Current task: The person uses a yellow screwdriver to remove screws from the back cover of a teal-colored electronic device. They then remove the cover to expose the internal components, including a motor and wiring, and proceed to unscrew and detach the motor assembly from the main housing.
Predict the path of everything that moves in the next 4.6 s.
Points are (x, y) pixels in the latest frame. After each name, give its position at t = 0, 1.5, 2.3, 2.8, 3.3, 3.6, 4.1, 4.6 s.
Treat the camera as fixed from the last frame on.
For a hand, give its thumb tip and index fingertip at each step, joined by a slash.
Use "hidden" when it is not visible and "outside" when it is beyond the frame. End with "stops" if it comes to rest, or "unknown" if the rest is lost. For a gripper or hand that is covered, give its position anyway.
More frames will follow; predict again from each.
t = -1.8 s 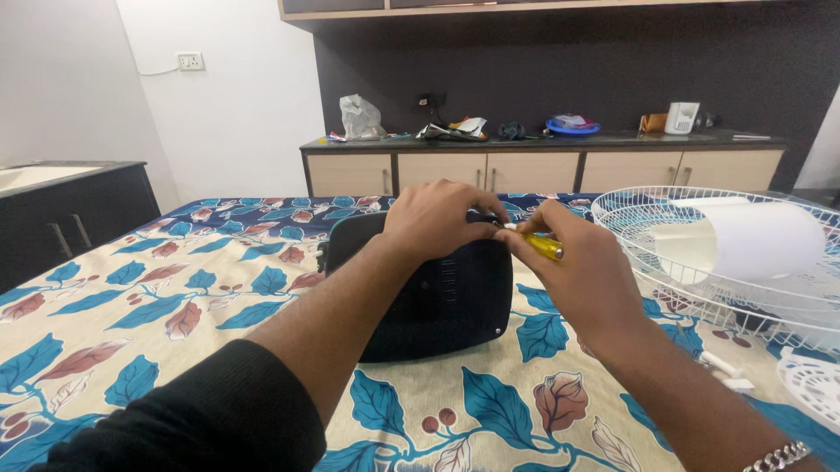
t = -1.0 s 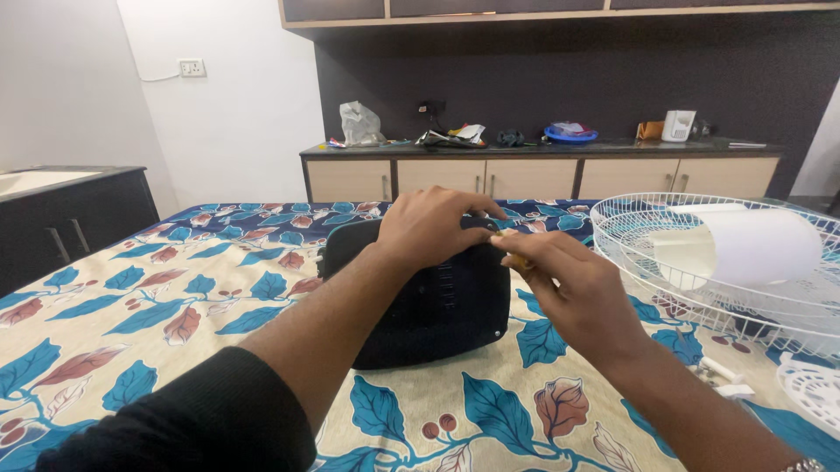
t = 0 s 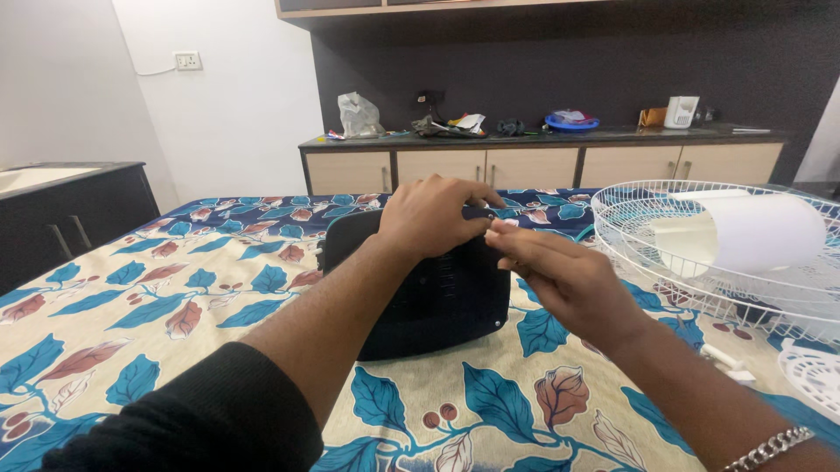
yellow screwdriver: (504, 227) (531, 222) (534, 215) (526, 217) (518, 220) (515, 220) (522, 224) (525, 223)
right hand: (510, 273)/(492, 241) (552, 237)/(539, 205) (555, 225)/(552, 198) (535, 228)/(534, 194) (537, 242)/(535, 219) (525, 239)/(531, 219) (526, 244)/(530, 221) (531, 240)/(528, 211)

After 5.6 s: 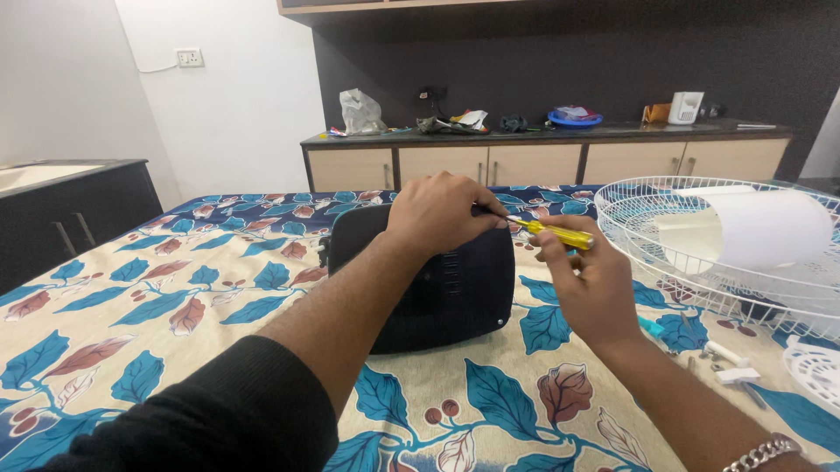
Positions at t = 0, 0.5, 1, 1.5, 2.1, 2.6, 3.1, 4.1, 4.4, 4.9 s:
yellow screwdriver: (547, 232) (528, 219) (518, 212) (501, 215) (503, 206) (512, 213) (520, 228) (528, 218) stops
right hand: (543, 237)/(542, 221) (524, 235)/(529, 210) (535, 225)/(528, 199) (496, 235)/(501, 207) (515, 205)/(509, 185) (514, 230)/(512, 199) (511, 242)/(511, 217) (539, 232)/(540, 208) (551, 228)/(544, 198) (544, 232)/(541, 210)

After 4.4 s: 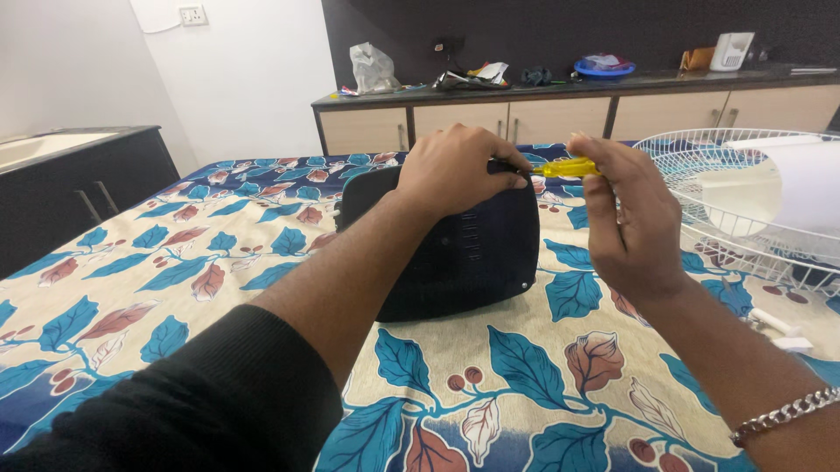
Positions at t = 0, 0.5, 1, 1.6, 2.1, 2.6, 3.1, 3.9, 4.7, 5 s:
yellow screwdriver: (562, 168) (562, 176) (564, 168) (565, 176) (619, 168) (563, 201) (553, 237) (549, 236) (583, 210) (565, 220)
teal fan body with black base cover: (442, 240) (442, 241) (441, 240) (441, 241) (441, 241) (440, 241) (438, 246) (455, 228) stops
small silver screw: hidden hidden hidden hidden (538, 186) (540, 179) (513, 151) hidden hidden hidden
left hand: (522, 189)/(524, 169) (522, 189)/(525, 168) (520, 185)/(521, 167) (524, 183)/(519, 167) (542, 188)/(516, 171) (540, 174)/(511, 174) (511, 151)/(488, 148) (286, 325)/(287, 305) (263, 310)/(269, 294) (287, 340)/(298, 318)
right hand: (586, 184)/(580, 148) (577, 189)/(574, 164) (588, 183)/(583, 145) (570, 192)/(578, 148) (597, 171)/(600, 144) (545, 200)/(550, 191) (511, 239)/(537, 216) (509, 240)/(523, 225) (558, 206)/(560, 229) (537, 217)/(544, 242)

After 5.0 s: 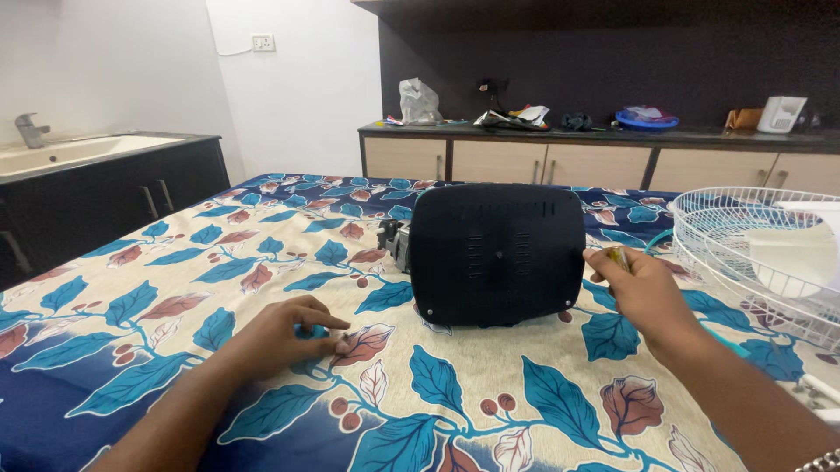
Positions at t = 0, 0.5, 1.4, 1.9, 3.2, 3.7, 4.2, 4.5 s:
yellow screwdriver: (616, 258) (585, 291) (529, 324) (527, 326) (505, 326) (488, 316) stops
teal fan body with black base cover: (499, 256) (499, 256) (527, 239) (513, 231) (525, 249) (523, 247) stops
left hand: (338, 343)/(348, 324) (370, 282)/(368, 275) (468, 267)/(470, 274) (455, 263)/(462, 269) (468, 278)/(463, 281) (472, 319)/(438, 271) (470, 317)/(469, 310) (468, 319)/(466, 310)
right hand: (588, 252)/(592, 278) (607, 251)/(572, 268) (514, 330)/(531, 325) (511, 327)/(524, 325) (509, 343)/(520, 337) (502, 326)/(515, 319) (485, 333)/(487, 307) (490, 334)/(478, 306)

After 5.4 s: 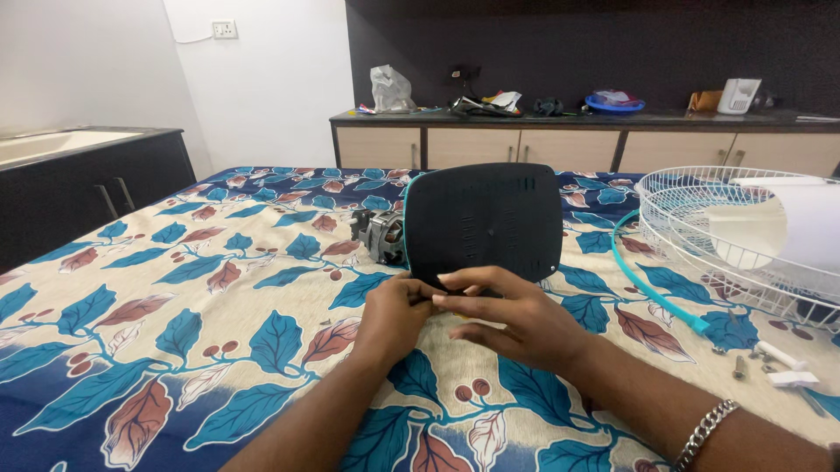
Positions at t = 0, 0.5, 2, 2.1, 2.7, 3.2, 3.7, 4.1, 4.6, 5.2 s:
yellow screwdriver: (454, 299) (460, 302) (450, 303) (446, 303) (442, 306) (526, 270) (584, 257) (577, 265) (564, 263) (557, 269)
teal fan body with black base cover: (484, 231) (484, 231) (481, 234) (480, 235) (483, 233) (480, 234) (480, 238) (472, 237) (461, 238) (455, 238)
left hand: (436, 303)/(436, 296) (438, 310)/(438, 289) (436, 310)/(433, 293) (436, 311)/(433, 293) (430, 307)/(430, 293) (436, 304)/(424, 297) (426, 305)/(428, 287) (418, 301)/(414, 296) (399, 295)/(386, 290) (398, 295)/(388, 306)
right hand: (456, 334)/(436, 301) (464, 322)/(452, 287) (461, 325)/(453, 293) (463, 320)/(451, 296) (455, 339)/(442, 318) (538, 243)/(508, 246) (561, 249)/(564, 258) (542, 256)/(543, 259) (536, 263)/(532, 269) (526, 273)/(530, 273)

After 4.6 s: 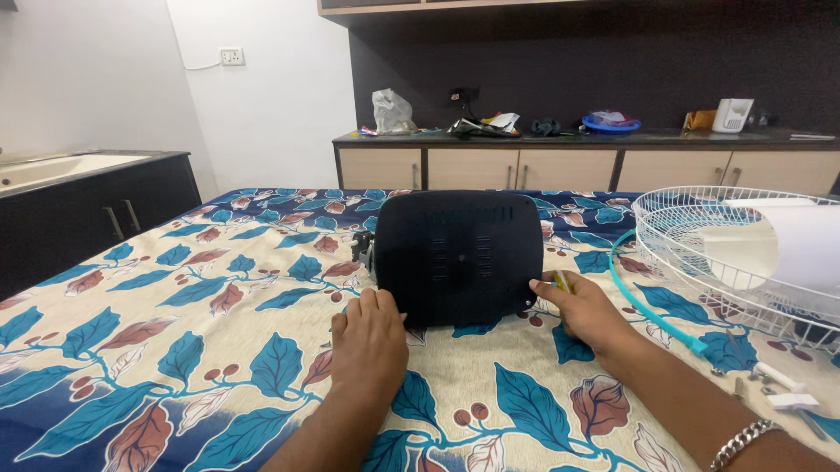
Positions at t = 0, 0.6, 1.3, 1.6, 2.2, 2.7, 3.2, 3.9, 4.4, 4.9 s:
yellow screwdriver: (562, 282) (555, 288) (552, 288) (550, 287) (553, 288) (585, 300) (591, 262) (561, 320) (561, 319) (570, 316)
left hand: (400, 315)/(387, 309) (399, 315)/(389, 325) (395, 316)/(385, 336) (333, 322)/(322, 337) (312, 350)/(302, 344) (352, 275)/(327, 270) (502, 275)/(512, 199) (498, 272)/(499, 188) (499, 274)/(499, 190) (506, 260)/(486, 187)
right hand: (534, 282)/(530, 287) (524, 291)/(529, 291) (520, 294)/(525, 297) (522, 290)/(525, 289) (526, 290)/(530, 299) (577, 262)/(561, 271) (577, 252)/(586, 258) (543, 325)/(557, 315) (543, 322)/(557, 314) (534, 301)/(527, 319)

